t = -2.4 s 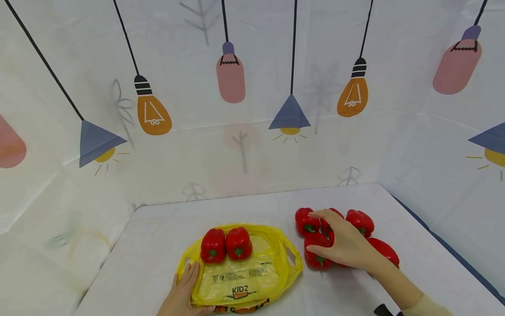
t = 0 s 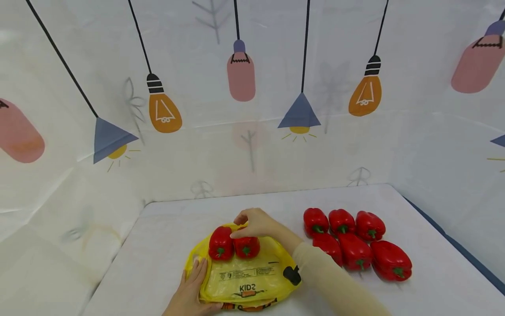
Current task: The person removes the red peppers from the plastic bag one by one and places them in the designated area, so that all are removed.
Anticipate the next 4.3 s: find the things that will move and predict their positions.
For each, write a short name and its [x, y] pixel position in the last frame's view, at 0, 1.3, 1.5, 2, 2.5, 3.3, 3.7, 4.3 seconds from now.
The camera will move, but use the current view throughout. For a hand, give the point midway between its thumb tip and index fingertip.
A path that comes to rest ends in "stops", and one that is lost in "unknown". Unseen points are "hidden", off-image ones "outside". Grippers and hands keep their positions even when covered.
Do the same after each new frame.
red bell pepper: [246, 244] [239, 225] [238, 219] [233, 219] [241, 220] [275, 220] [294, 219] [312, 223]
right hand: [232, 233] [230, 224] [230, 219] [225, 221] [232, 222] [269, 222] [288, 220] [306, 224]

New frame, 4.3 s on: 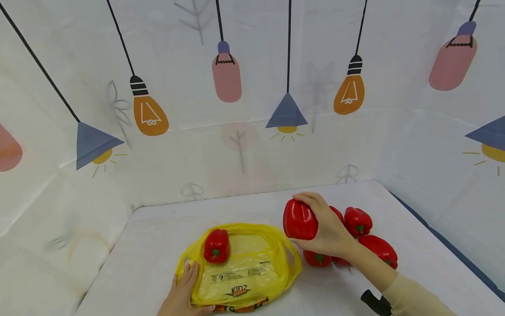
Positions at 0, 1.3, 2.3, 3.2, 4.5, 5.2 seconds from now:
red bell pepper: [301, 220] [341, 238] [346, 281] stops
right hand: [295, 222] [336, 241] [338, 288] [335, 284] [301, 239] [261, 232]

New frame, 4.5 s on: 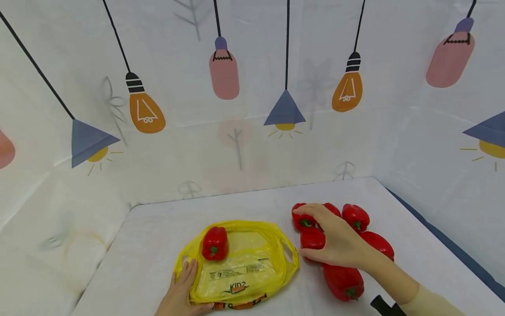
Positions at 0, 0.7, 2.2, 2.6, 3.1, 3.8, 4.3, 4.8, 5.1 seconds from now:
red bell pepper: [215, 244] [215, 244] [215, 244] [215, 244] [214, 245] [212, 246] [208, 228] [207, 217] [208, 214]
right hand: [299, 237] [259, 230] [206, 232] [203, 234] [202, 239] [205, 246] [201, 228] [202, 218] [203, 216]

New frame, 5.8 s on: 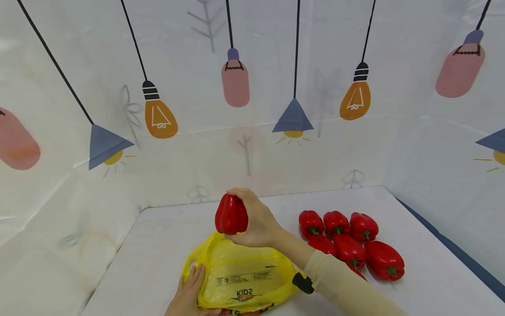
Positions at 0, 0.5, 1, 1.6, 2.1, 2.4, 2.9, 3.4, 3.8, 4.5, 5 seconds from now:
red bell pepper: [231, 215] [250, 212] [273, 210] [296, 212] [318, 215] [330, 218] [353, 234] [380, 257] [385, 283] [384, 291] [380, 288]
right hand: [226, 216] [246, 214] [269, 212] [294, 213] [317, 216] [329, 218] [351, 231] [376, 263] [383, 288] [381, 298] [375, 292]

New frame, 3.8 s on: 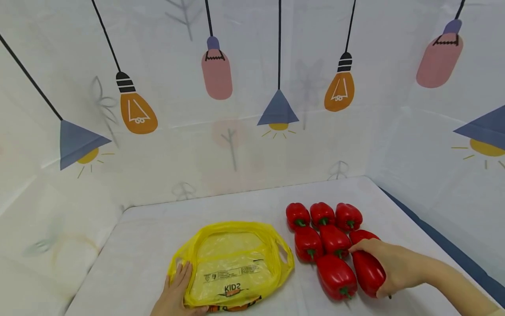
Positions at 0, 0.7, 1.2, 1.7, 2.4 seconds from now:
red bell pepper: [368, 272] [367, 280] [363, 277] [364, 276] [372, 283]
right hand: [366, 277] [364, 286] [359, 281] [359, 281] [335, 272]

